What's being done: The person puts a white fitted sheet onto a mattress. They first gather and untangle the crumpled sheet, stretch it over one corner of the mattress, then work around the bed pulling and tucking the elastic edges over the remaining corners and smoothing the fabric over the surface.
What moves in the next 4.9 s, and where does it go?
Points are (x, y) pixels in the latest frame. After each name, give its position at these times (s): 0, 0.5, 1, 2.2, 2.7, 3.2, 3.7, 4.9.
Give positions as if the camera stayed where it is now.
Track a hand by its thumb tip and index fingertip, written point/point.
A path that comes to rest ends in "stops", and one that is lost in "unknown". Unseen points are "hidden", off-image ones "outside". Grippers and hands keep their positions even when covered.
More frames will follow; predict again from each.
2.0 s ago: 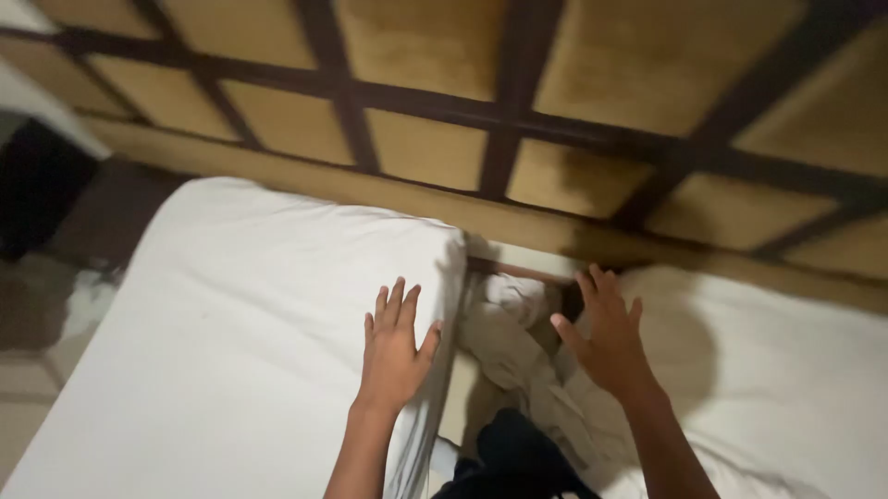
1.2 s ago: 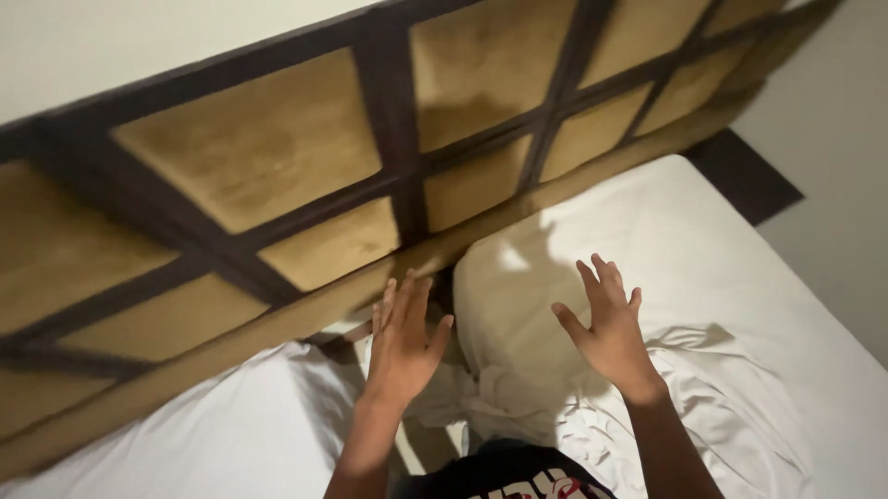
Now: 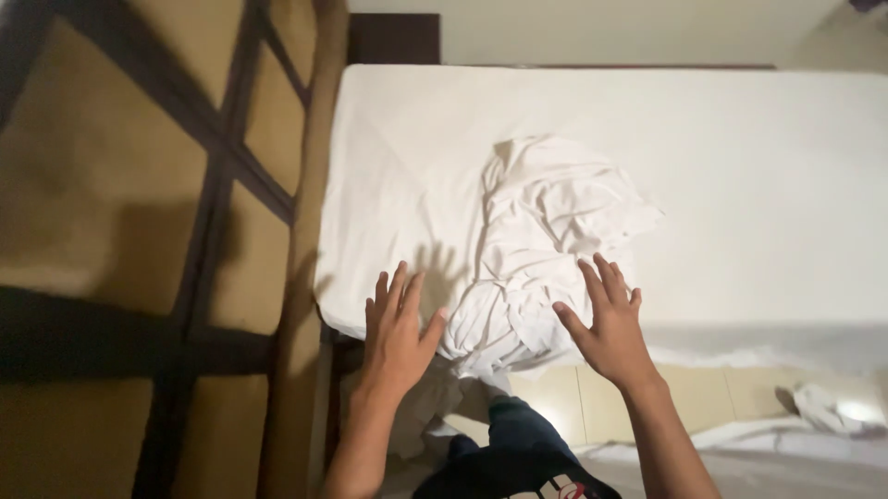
crumpled white bed sheet: (530, 270) (530, 270) (530, 270) (530, 270) (530, 270) (530, 270) (530, 270) (562, 257)
left hand: (443, 312)/(419, 273) (438, 315)/(416, 275) (436, 297)/(410, 259) (545, 215)/(527, 176) (536, 191)/(527, 154) (575, 194)/(571, 163) (601, 216)/(598, 193) (604, 171)/(611, 152)
right hand: (556, 308)/(582, 264) (560, 317)/(587, 272) (547, 284)/(571, 235) (639, 209)/(662, 172) (617, 201)/(645, 171) (625, 209)/(644, 184) (625, 228)/(628, 224) (649, 171)/(660, 168)

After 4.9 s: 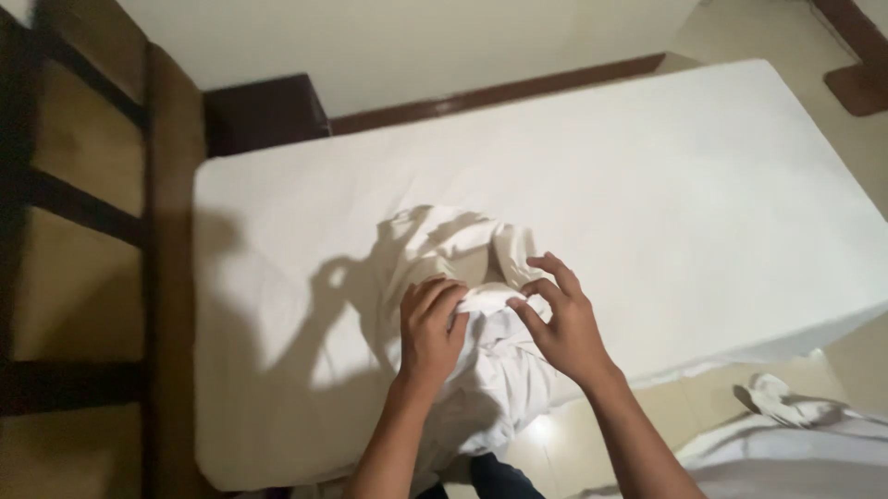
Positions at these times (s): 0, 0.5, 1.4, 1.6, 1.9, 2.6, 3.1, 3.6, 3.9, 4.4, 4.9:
crumpled white bed sheet: (479, 340) (438, 340) (368, 411) (383, 436) (390, 474) outside outside (482, 399) (534, 340) (574, 320) (562, 346)
left hand: (462, 311)/(463, 289) (322, 358)/(309, 334) outside outside outside outside outside outside (726, 471)/(711, 468) (721, 305)/(714, 301) (749, 304)/(747, 296)
right hand: (512, 305)/(524, 297) (442, 335)/(432, 267) (298, 402)/(274, 403) (284, 461)/(269, 465) outside outside outside (670, 324)/(679, 317) (795, 249)/(801, 241) outside (859, 304)/(796, 236)

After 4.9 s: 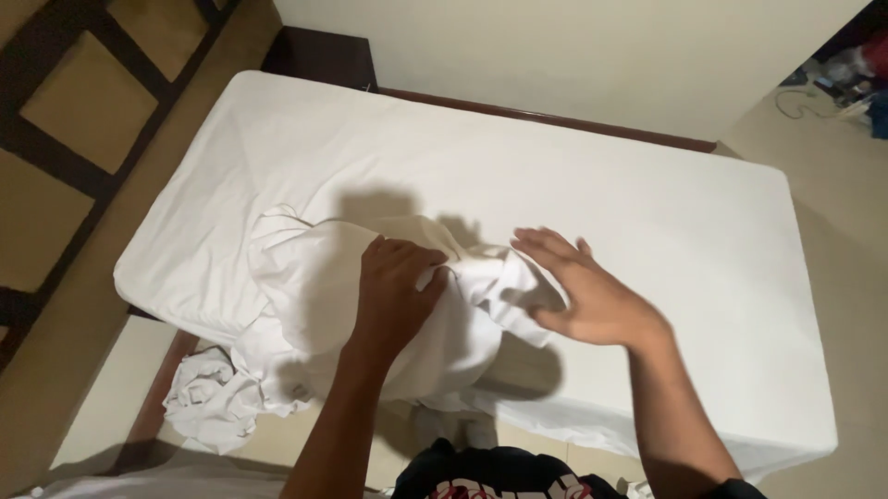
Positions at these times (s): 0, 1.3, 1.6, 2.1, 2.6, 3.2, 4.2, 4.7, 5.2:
crumpled white bed sheet: (409, 319) (460, 311) (537, 314) (482, 369) (482, 369) (482, 369) (482, 369) (466, 386) (460, 389)
left hand: (442, 272)/(441, 263) (485, 257)/(492, 245) (594, 261)/(604, 251) (701, 300)/(697, 289) (582, 292)/(580, 272) (407, 301)/(392, 270) (409, 326)/(388, 284) (424, 340)/(409, 310) (416, 346)/(402, 323)
right hand: (534, 315)/(517, 242) (624, 281)/(623, 272) (724, 300)/(725, 292) (823, 317)/(817, 305) (684, 282)/(682, 259) (487, 283)/(485, 240) (433, 329)/(438, 265) (442, 357)/(431, 303) (448, 343)/(443, 322)

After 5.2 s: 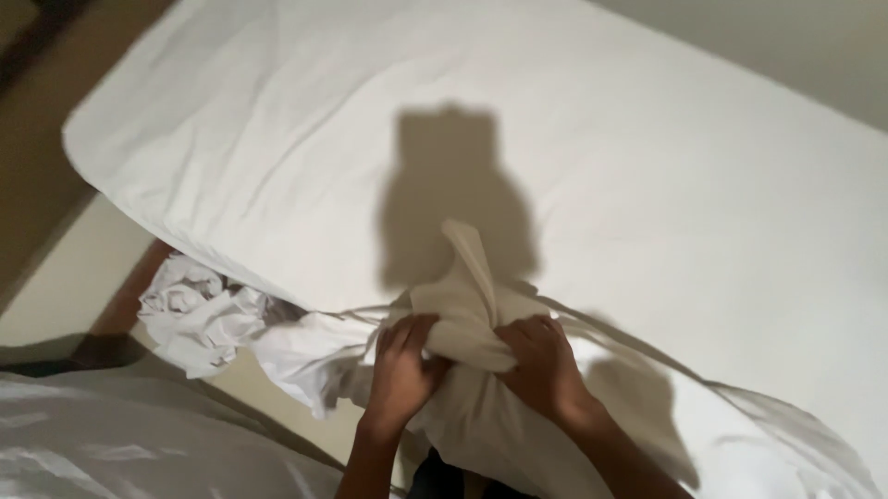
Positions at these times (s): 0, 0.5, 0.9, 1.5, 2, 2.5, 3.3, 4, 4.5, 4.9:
crumpled white bed sheet: (486, 402) (524, 397) (613, 375) (725, 438) (717, 461) (681, 458) (648, 449) (627, 443) (646, 461) (684, 482)
left hand: (447, 358)/(435, 316) (505, 357)/(501, 323) (807, 345)/(863, 276) unknown
right hand: (498, 367)/(499, 333) (637, 374)/(653, 331) outside outside unknown

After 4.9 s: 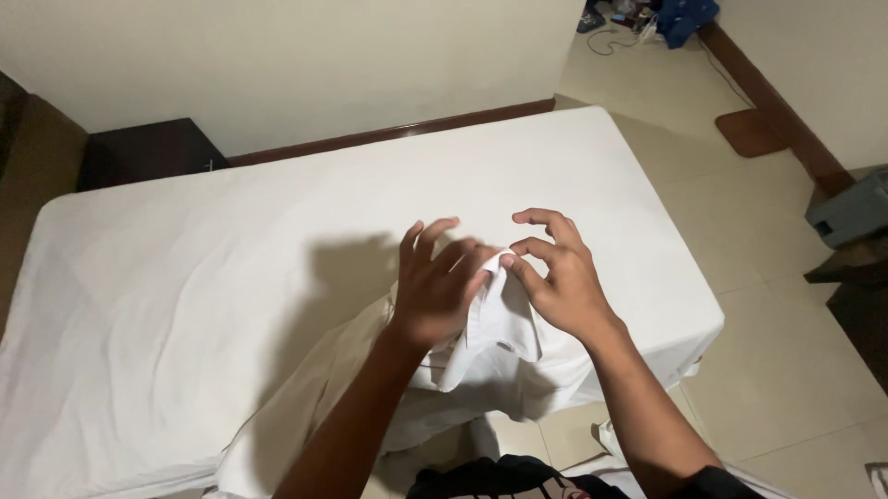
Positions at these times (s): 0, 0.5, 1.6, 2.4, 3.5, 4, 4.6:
crumpled white bed sheet: (451, 367) (474, 370) (460, 345) (574, 356) (707, 263) (743, 238) (795, 235)
left hand: (484, 272)/(491, 251) (532, 242)/(529, 236) (518, 255)/(519, 239) (613, 259)/(623, 250) (753, 177)/(768, 154) (785, 147)/(799, 123) (862, 150)/(866, 135)
right hand: (506, 263)/(511, 259) (518, 295)/(541, 272) (559, 305)/(567, 288) (767, 303)/(775, 288) outside outside outside/(887, 133)

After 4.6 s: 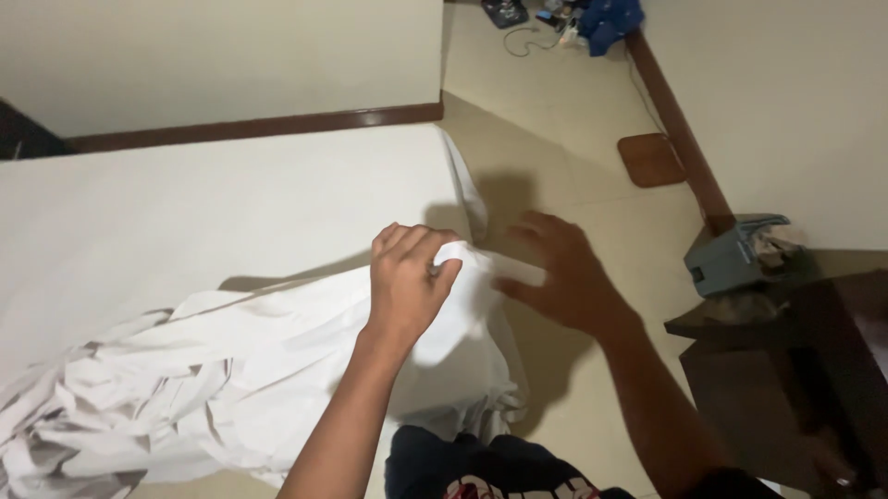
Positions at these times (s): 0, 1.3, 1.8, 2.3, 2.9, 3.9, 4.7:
crumpled white bed sheet: (277, 381) (444, 353) (521, 314) (536, 217) (514, 109) (486, 30) (432, 30)
left hand: (454, 260)/(454, 243) (553, 235)/(557, 220) (617, 196)/(618, 177) (610, 108)/(613, 88) (588, 9)/outside outside outside
right hand: (500, 285)/(515, 235) (674, 230)/(683, 222) (703, 208)/(708, 202) (686, 116)/(690, 112) (651, 20)/(654, 14) outside outside

